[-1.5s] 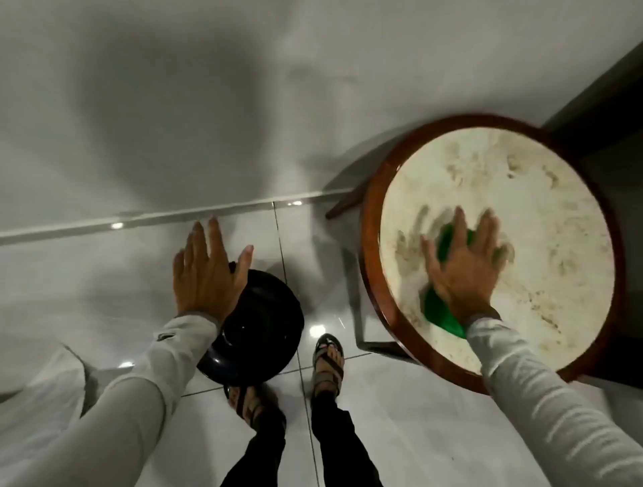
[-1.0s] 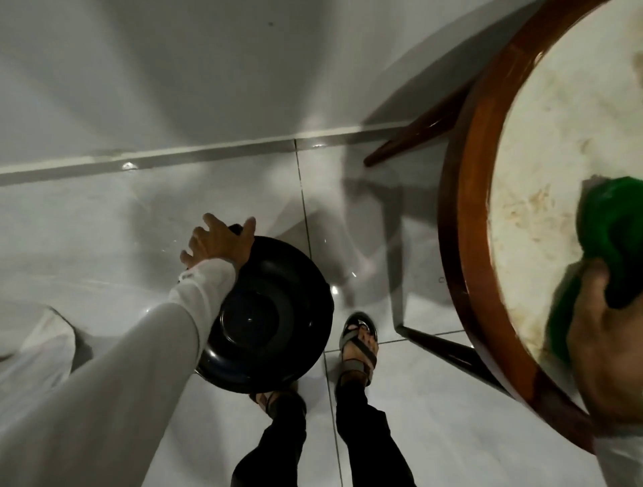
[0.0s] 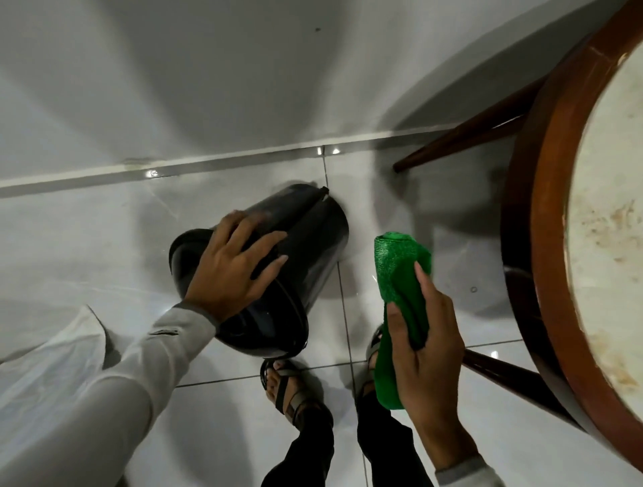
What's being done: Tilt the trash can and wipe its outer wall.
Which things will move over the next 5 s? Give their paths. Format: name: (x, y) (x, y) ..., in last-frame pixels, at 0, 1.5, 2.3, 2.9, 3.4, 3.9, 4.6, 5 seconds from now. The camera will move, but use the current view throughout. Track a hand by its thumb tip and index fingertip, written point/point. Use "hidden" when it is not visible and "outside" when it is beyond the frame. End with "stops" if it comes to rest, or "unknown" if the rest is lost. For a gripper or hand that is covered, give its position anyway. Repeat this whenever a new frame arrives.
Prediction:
green cloth: (400, 313) (322, 244) (284, 237) (315, 217) (307, 222) (293, 224) (327, 230) (318, 260)
black trash can with lid: (263, 269) (249, 264) (251, 259) (262, 246) (253, 250) (252, 241) (255, 242) (258, 248)
left hand: (280, 253)/(274, 232) (212, 247)/(201, 217) (186, 229)/(179, 197) (275, 221)/(249, 168) (247, 224)/(221, 175) (262, 208)/(239, 155) (258, 208)/(237, 165) (260, 209)/(254, 173)
right hand: (397, 306)/(420, 266) (324, 226)/(335, 212) (269, 239)/(278, 213) (303, 208)/(310, 189) (297, 213)/(306, 195) (278, 227)/(280, 198) (324, 210)/(335, 210) (310, 245)/(323, 236)

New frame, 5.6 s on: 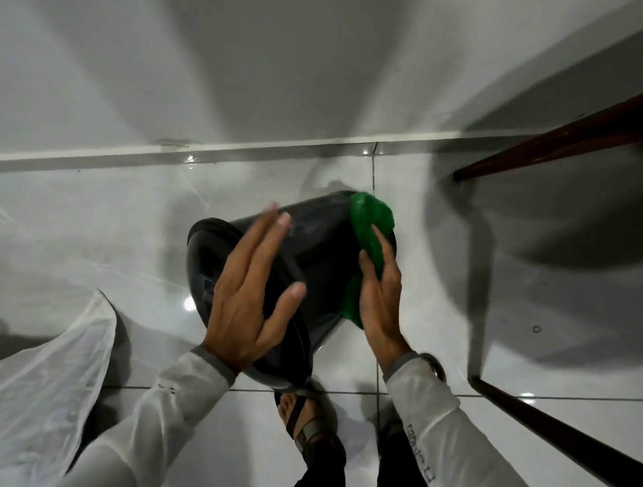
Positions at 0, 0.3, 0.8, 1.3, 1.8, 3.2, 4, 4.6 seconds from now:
green cloth: (366, 253) (367, 258) (327, 243) (335, 250) (338, 239) (351, 258) (331, 249) (380, 263)
black trash can with lid: (286, 281) (288, 286) (284, 293) (288, 296) (287, 286) (288, 296) (293, 289) (297, 292)
left hand: (303, 267)/(281, 211) (298, 262)/(230, 207) (308, 331)/(263, 248) (296, 335)/(250, 258) (322, 297)/(284, 223) (301, 318)/(266, 243) (305, 301)/(253, 227) (316, 305)/(269, 233)
right hand: (364, 253)/(374, 225) (359, 260)/(373, 233) (323, 262)/(327, 220) (323, 242)/(328, 220) (323, 241)/(320, 212) (351, 248)/(349, 237) (332, 239)/(327, 223) (364, 259)/(374, 249)

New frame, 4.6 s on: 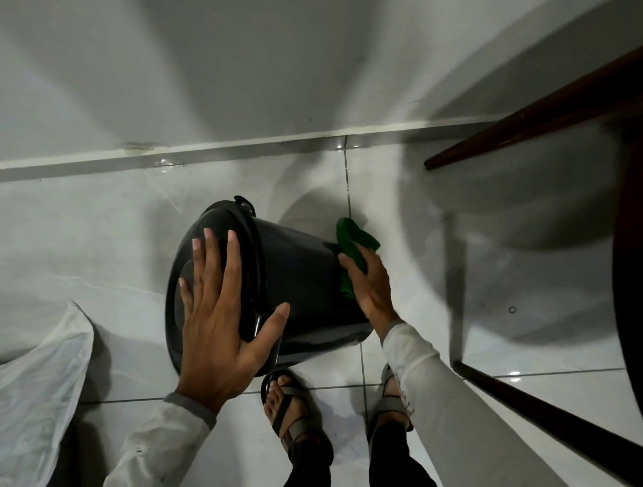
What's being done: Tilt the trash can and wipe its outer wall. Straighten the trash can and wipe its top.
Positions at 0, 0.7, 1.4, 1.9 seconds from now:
green cloth: (354, 256) (420, 235) (517, 112) outside
black trash can with lid: (266, 291) (309, 284) (315, 316) (315, 316)
left hand: (282, 303)/(230, 232) (309, 154)/(312, 179) (307, 73)/outside unknown
right hand: (337, 253)/(348, 243) (428, 231)/(427, 211) (484, 170)/(498, 67) outside

